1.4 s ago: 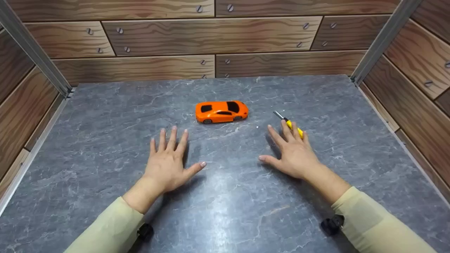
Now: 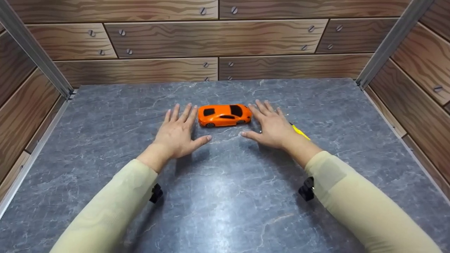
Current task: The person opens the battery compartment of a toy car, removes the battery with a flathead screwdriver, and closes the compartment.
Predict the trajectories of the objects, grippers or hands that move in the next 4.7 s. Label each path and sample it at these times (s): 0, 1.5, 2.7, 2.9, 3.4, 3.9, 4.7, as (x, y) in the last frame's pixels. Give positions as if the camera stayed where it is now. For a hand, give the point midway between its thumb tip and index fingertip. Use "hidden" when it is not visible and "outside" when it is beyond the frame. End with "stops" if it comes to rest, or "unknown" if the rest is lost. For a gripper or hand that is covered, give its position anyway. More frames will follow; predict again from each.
orange toy car: (224, 115) (224, 116) (230, 134) (231, 138) (232, 147) (234, 155) (235, 159)
left hand: (211, 125) (219, 131) (223, 152) (224, 156) (225, 166) (225, 176) (220, 173)
right hand: (252, 123) (243, 129) unknown

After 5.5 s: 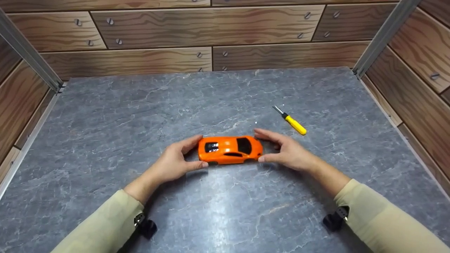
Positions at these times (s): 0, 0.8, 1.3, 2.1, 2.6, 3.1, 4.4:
orange toy car: (230, 150) (231, 150) (231, 150) (231, 149) (232, 146) (231, 142) (233, 140)
left hand: (213, 152) (213, 153) (213, 153) (213, 151) (213, 150) (211, 144) (211, 141)

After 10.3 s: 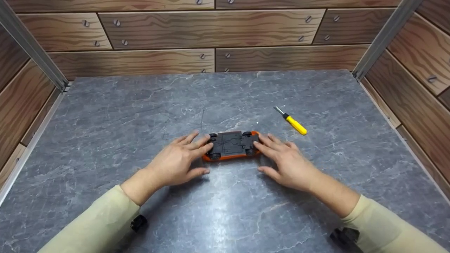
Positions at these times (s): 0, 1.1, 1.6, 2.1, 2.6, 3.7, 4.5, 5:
left hand: (218, 160) (223, 174) (229, 183) (234, 189) (239, 192) (235, 161) (232, 154) (232, 153)
right hand: (262, 158) (257, 148) (252, 142) (246, 139) (242, 138) (252, 133) (248, 141) (247, 143)

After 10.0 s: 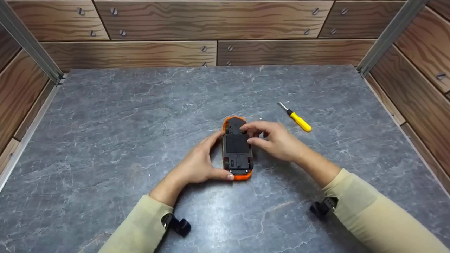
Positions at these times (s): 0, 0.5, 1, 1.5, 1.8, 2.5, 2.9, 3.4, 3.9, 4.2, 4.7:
black battery cover: (237, 143) (237, 143) (237, 144) (245, 129) (257, 117) (264, 118) (265, 119) (262, 120) stops
right hand: (250, 139) (251, 139) (251, 140) (261, 130) (272, 122) (278, 123) (277, 123) (276, 126) (276, 127) (276, 127) (279, 125)

